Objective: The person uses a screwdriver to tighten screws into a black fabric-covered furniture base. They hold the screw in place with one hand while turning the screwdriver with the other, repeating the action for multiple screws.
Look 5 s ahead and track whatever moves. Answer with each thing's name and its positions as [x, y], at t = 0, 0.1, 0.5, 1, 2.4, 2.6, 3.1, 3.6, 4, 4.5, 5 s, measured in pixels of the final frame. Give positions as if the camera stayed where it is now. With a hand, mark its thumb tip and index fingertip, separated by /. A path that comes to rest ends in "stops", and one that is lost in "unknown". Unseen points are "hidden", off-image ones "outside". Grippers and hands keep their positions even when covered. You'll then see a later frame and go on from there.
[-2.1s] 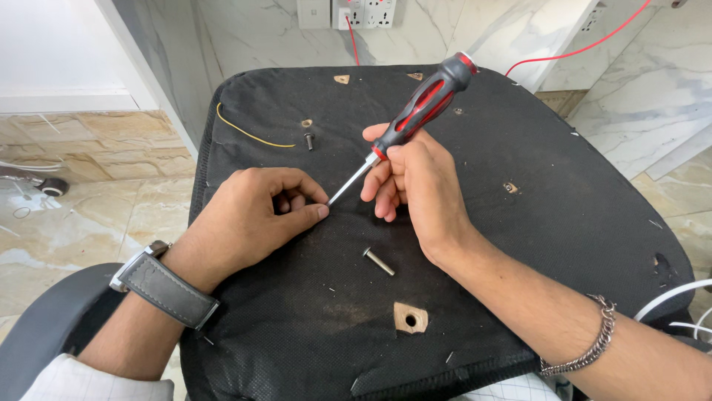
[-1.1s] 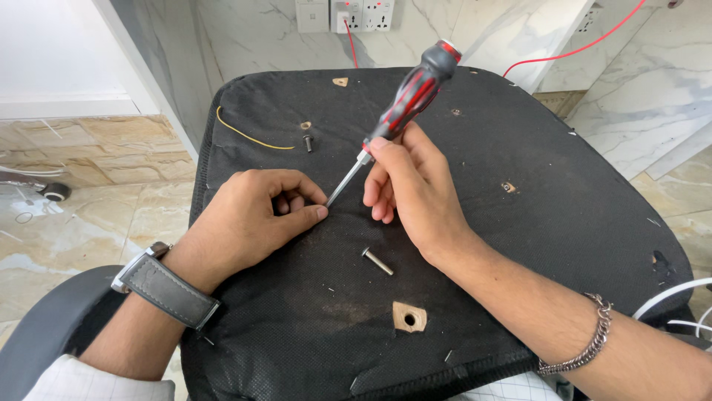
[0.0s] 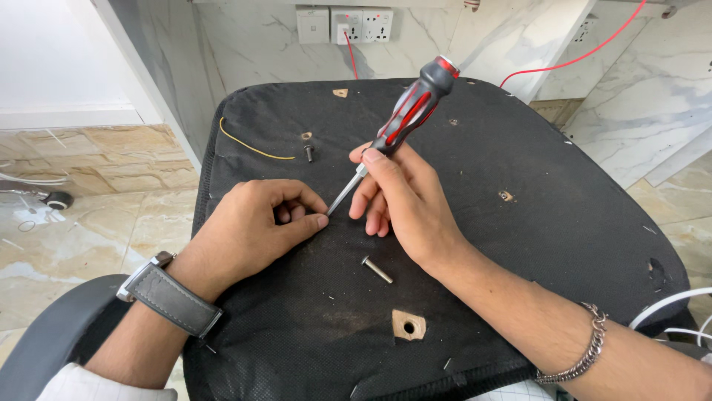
right hand: [375, 153]/[353, 161] [386, 150]/[354, 154] [382, 152]/[353, 155] [385, 148]/[357, 153] [373, 156]/[356, 138] [381, 153]/[353, 140] [372, 166]/[351, 157] [345, 185]/[340, 181] [338, 193]/[340, 199] [339, 200]/[322, 204] [340, 189]/[325, 198]

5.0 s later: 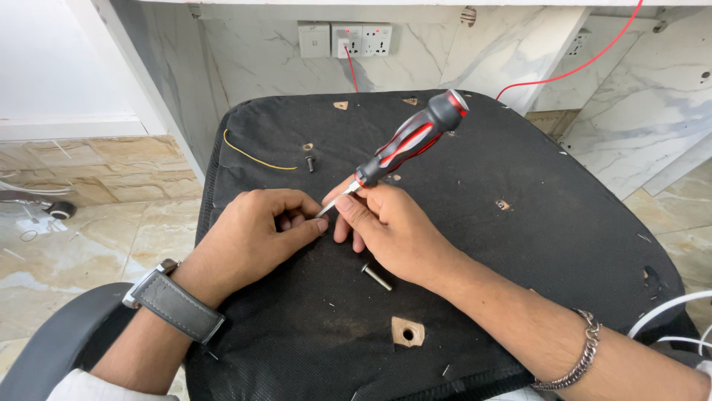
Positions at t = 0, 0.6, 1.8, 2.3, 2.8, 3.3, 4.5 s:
red and black screwdriver: [395, 150] [407, 134] [381, 139] [382, 143] [380, 146] [382, 143] [388, 148]
right hand: [338, 197]/[324, 207] [351, 186]/[345, 193] [342, 192]/[323, 202] [335, 195]/[332, 205] [336, 205]/[324, 197] [337, 201]/[330, 207] [335, 205]/[336, 210]

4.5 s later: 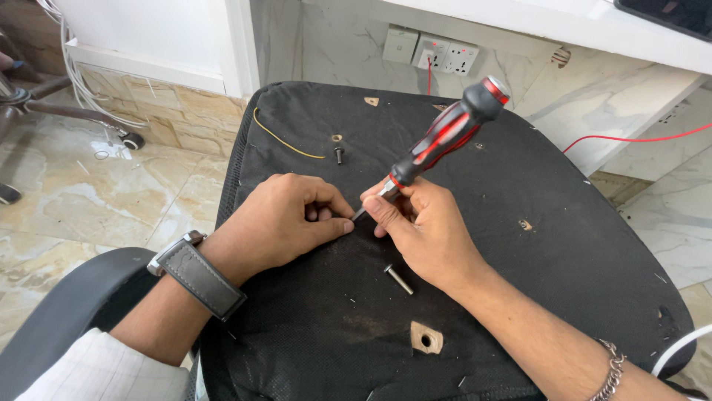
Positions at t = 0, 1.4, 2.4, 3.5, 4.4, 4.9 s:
red and black screwdriver: [429, 150] [417, 142] [405, 137] [410, 136] stops
right hand: [368, 199]/[366, 205] [368, 195]/[358, 191] [370, 198]/[357, 198] [367, 187]/[352, 191] [369, 189]/[358, 192] [369, 186]/[360, 192]

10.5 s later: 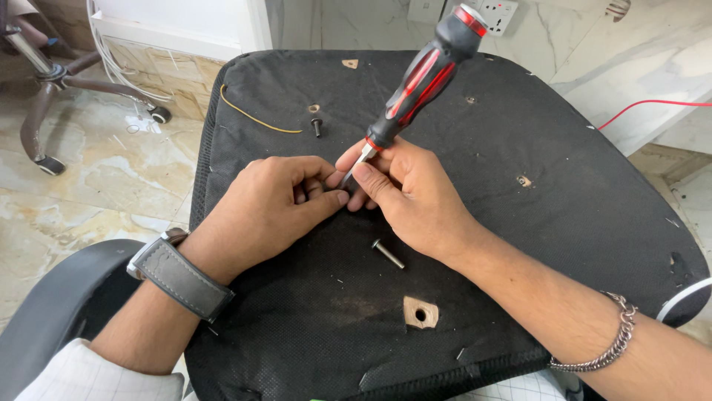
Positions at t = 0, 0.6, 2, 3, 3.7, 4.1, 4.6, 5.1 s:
right hand: [354, 168]/[341, 172] [350, 167]/[344, 167] [350, 167]/[348, 169] [351, 170]/[346, 165] [351, 164]/[343, 169] [349, 166]/[349, 171] [349, 166]/[357, 171] [354, 161]/[350, 166]

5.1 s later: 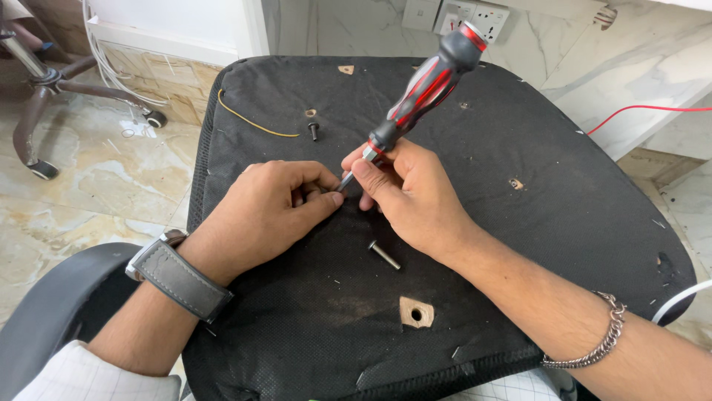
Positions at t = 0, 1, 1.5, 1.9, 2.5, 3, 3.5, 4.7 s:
red and black screwdriver: [406, 111] [395, 101] [399, 107] [395, 103] [401, 109] [400, 107] [405, 116] [412, 113]
left hand: [337, 202]/[333, 200] [335, 204]/[335, 198] [337, 204]/[335, 199] [334, 202]/[334, 197] [338, 202]/[334, 198] [337, 201]/[333, 197] [339, 203]/[335, 198] [351, 194]/[339, 200]

